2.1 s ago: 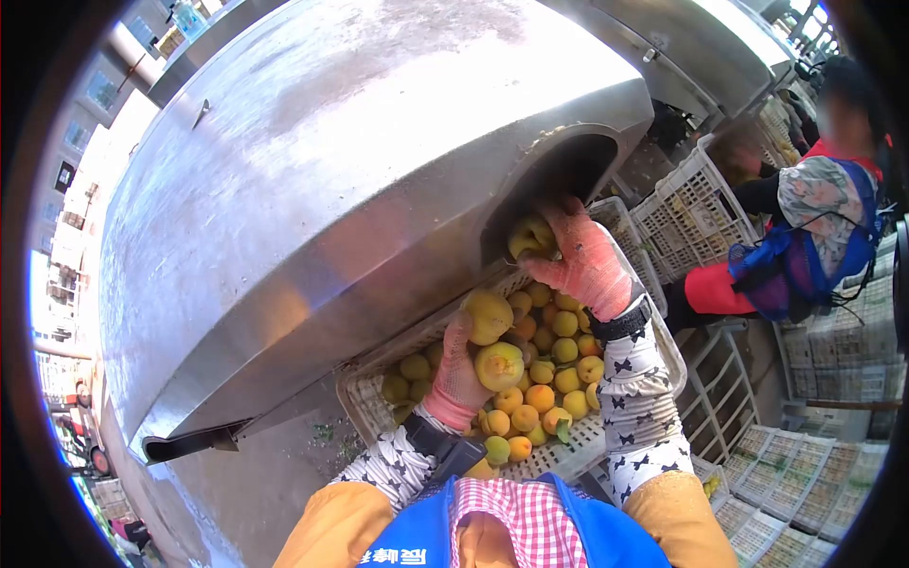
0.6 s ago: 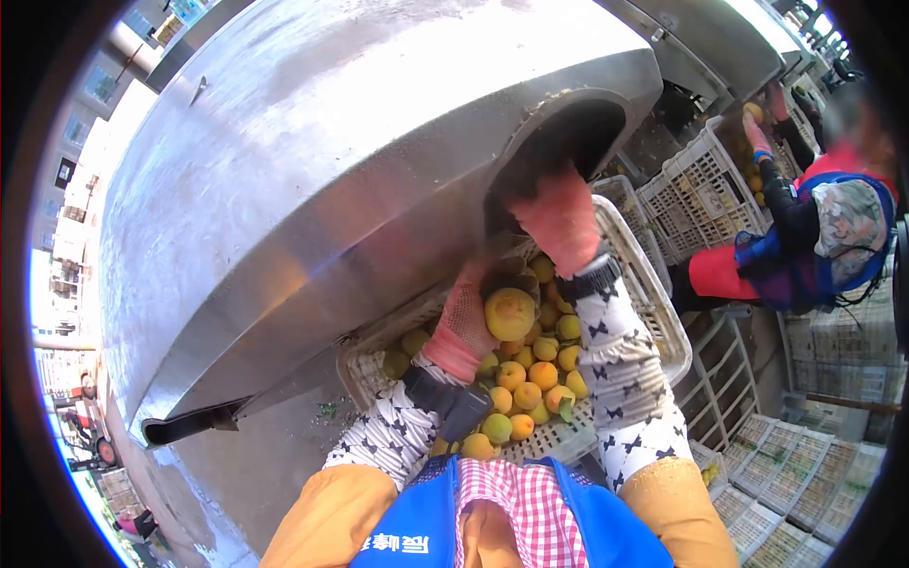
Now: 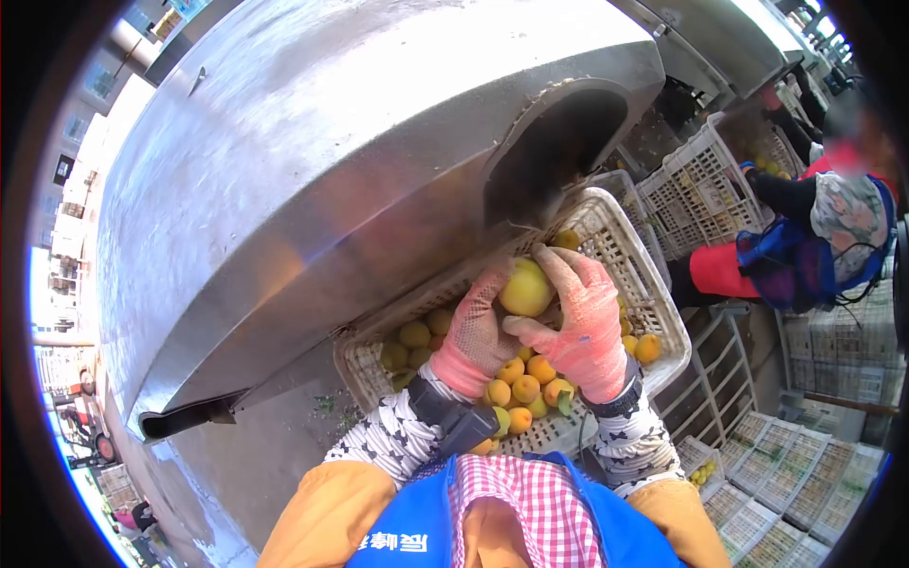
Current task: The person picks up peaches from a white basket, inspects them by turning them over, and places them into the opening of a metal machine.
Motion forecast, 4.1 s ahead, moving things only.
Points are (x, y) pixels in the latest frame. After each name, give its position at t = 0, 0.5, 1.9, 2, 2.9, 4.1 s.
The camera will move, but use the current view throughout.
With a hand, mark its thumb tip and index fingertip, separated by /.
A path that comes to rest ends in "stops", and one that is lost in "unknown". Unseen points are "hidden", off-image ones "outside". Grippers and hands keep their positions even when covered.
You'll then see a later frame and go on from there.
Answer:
yellow peach: hidden hidden (550, 205) (529, 202) hidden hidden
yellow peach: hidden hidden (504, 278) (497, 285) (525, 264) hidden
yellow peach: hidden hidden (508, 330) (500, 337) (510, 327) (521, 285)
left hand: (493, 261)/(532, 252) (485, 303)/(490, 295) (492, 294)/(519, 262) (488, 293)/(510, 271) (491, 254)/(543, 254) (504, 267)/(542, 262)
right hand: (521, 320)/(540, 251) (506, 178)/(526, 143) (544, 229)/(571, 169) (528, 219)/(547, 160) (521, 305)/(543, 232) (522, 324)/(528, 253)

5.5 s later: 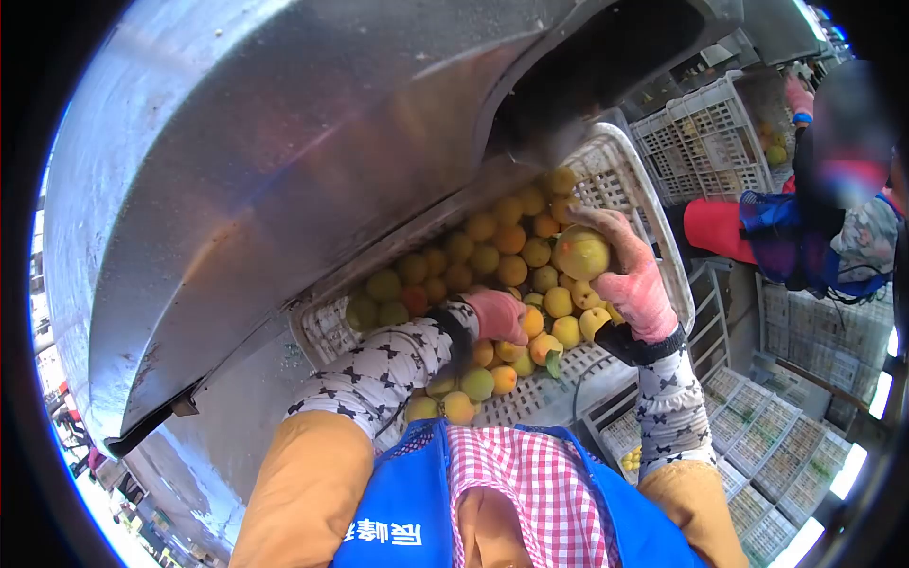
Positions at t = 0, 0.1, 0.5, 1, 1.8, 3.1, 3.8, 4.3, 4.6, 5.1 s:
greenish-yellow peach: (582, 254) (611, 204) (556, 137) (569, 130) hidden hidden hidden hidden hidden hidden
yellow peach: hidden hidden hidden hidden (475, 312) (529, 246) hidden hidden hidden hidden
orange peach with leaf: hidden hidden hidden hidden hidden hidden hidden (534, 299) (565, 255) (595, 229)
yellow peach: hidden hidden hidden hidden hidden hidden hidden (500, 309) (495, 251) (505, 227)
golden peach: hidden hidden hidden hidden hidden hidden hidden (481, 344) (500, 317) (513, 310)
left hand: (522, 341)/(516, 319) (508, 332)/(499, 321) (489, 333)/(493, 320) (481, 337)/(483, 321) (486, 267)/(509, 236) (505, 215)/(536, 199) (496, 376)/(493, 326) (508, 335)/(495, 311) (473, 235)/(526, 226) (444, 209)/(542, 198)
right hand: (598, 281)/(573, 211) (631, 233)/(611, 147) (538, 162)/(572, 78) (556, 162)/(589, 99) (550, 271)/(569, 181) (516, 284)/(561, 195) (586, 167)/(586, 144) (534, 314)/(530, 279) (561, 312)/(589, 210) (560, 287)/(626, 173)

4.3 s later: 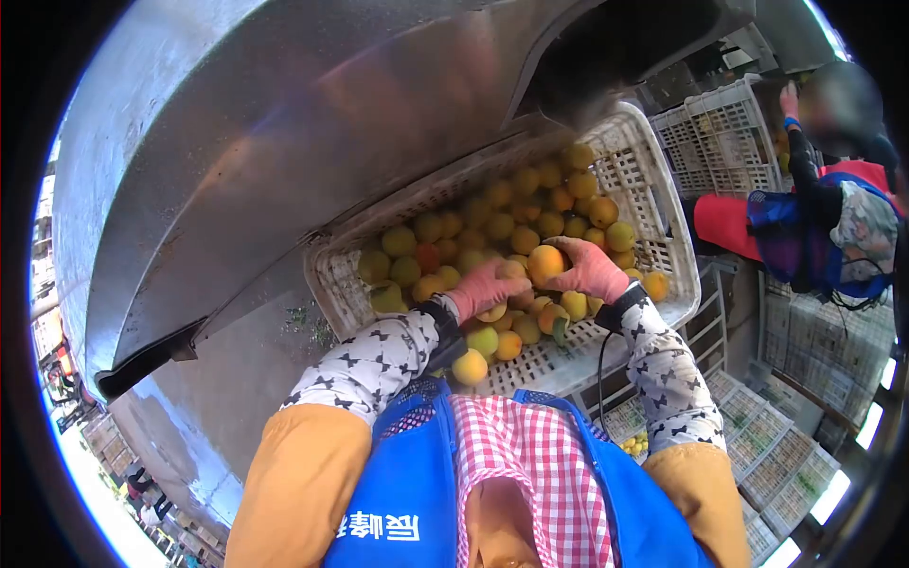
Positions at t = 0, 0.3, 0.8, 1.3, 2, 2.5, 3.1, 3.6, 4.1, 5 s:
orange peach with leaf: (547, 264) (586, 205) (618, 173) (586, 131) hidden hidden hidden hidden hidden hidden
yellow peach: (511, 274) (521, 195) (533, 170) (508, 149) (523, 157) hidden hidden hidden hidden hidden
golden peach: (490, 307) (520, 258) (535, 249) (527, 221) (512, 229) (522, 202) (578, 185) hidden hidden hidden
left hand: (517, 300)/(506, 276) (503, 174)/(549, 178) (479, 145)/(568, 151) (465, 126)/(548, 128) (472, 145)/(534, 134) (557, 214)/(521, 153) (549, 131)/(590, 140) (466, 273)/(464, 230) (472, 288)/(473, 257) (530, 173)/(530, 148)
right hand: (546, 278)/(543, 245) (580, 256)/(609, 168) (584, 223)/(646, 128) (593, 167)/(613, 77) (567, 175)/(580, 91) (571, 56)/(605, 17) (577, 225)/(597, 131) (570, 62)/(601, 30) (501, 300)/(510, 278) (543, 272)/(580, 171)

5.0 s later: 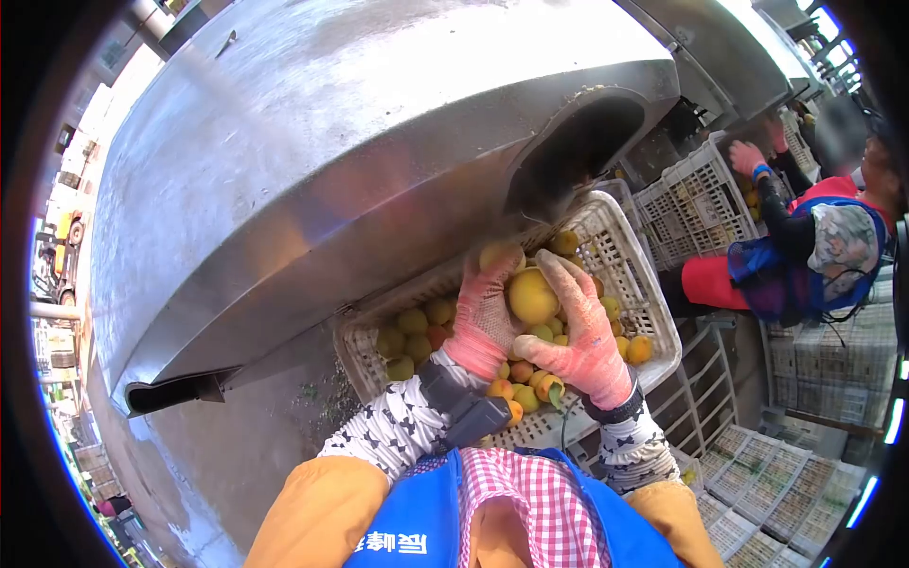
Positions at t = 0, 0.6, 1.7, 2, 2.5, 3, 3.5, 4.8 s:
greenish peach: (540, 336) (540, 336) (540, 336) (526, 320) (584, 221) hidden hidden hidden
orange peach: hidden hidden hidden hidden (508, 257) (485, 254) (509, 253) hidden
golden peach: hidden hidden hidden hidden (538, 293) (535, 276) (552, 186) hidden
left hand: (513, 261)/(513, 242) (488, 264)/(503, 256) (431, 412)/(449, 386) (435, 408)/(445, 380) (475, 250)/(528, 243) (460, 256)/(510, 238) (497, 258)/(517, 241) (495, 327)/(486, 291)
right hand: (524, 333)/(545, 256) (550, 173)/(579, 133) (544, 306)/(550, 292) (530, 339)/(528, 302) (561, 240)/(601, 181) (532, 299)/(544, 231) (524, 199)/(553, 147) (579, 266)/(582, 257)

